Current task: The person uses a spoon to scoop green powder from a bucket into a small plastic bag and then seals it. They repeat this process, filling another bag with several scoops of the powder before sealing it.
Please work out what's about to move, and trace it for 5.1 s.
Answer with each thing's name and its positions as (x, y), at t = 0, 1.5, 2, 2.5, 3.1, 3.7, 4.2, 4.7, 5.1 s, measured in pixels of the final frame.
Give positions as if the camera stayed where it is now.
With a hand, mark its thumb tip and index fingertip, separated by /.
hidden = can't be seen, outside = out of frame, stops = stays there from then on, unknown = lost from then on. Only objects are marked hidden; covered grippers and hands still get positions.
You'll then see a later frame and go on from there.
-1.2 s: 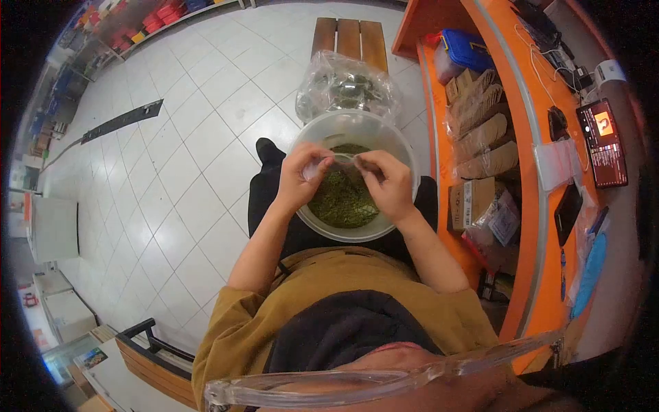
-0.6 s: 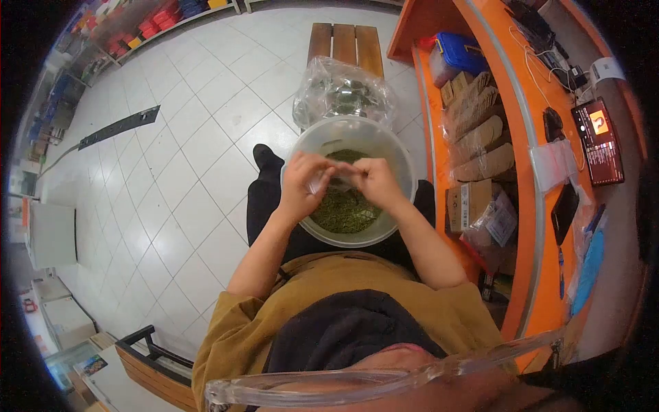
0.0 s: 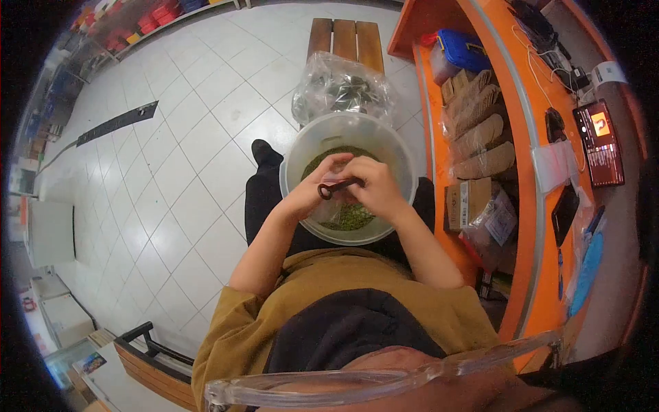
small clear plastic bag: (332, 202) (333, 186) (306, 158) (312, 158) (332, 172) (329, 170) (338, 174) (327, 166) (329, 197)
black long-handled spoon: (347, 183) (350, 171) (340, 188) (380, 156) (410, 149) (396, 194) (371, 172) (350, 161) (353, 169)
left hand: (342, 186)/(351, 155) (344, 184)/(348, 161) (328, 167)/(302, 129) (330, 171)/(309, 130) (344, 187)/(336, 150) (343, 188)/(333, 148) (327, 172)/(323, 163) (323, 169)/(322, 151) (335, 172)/(336, 144)
right hand: (347, 188)/(339, 174) (349, 182)/(347, 161) (329, 196)/(334, 193) (370, 158)/(364, 167) (413, 138)/(402, 146) (373, 187)/(375, 177) (356, 171)/(356, 160) (344, 164)/(350, 160) (341, 175)/(340, 157)

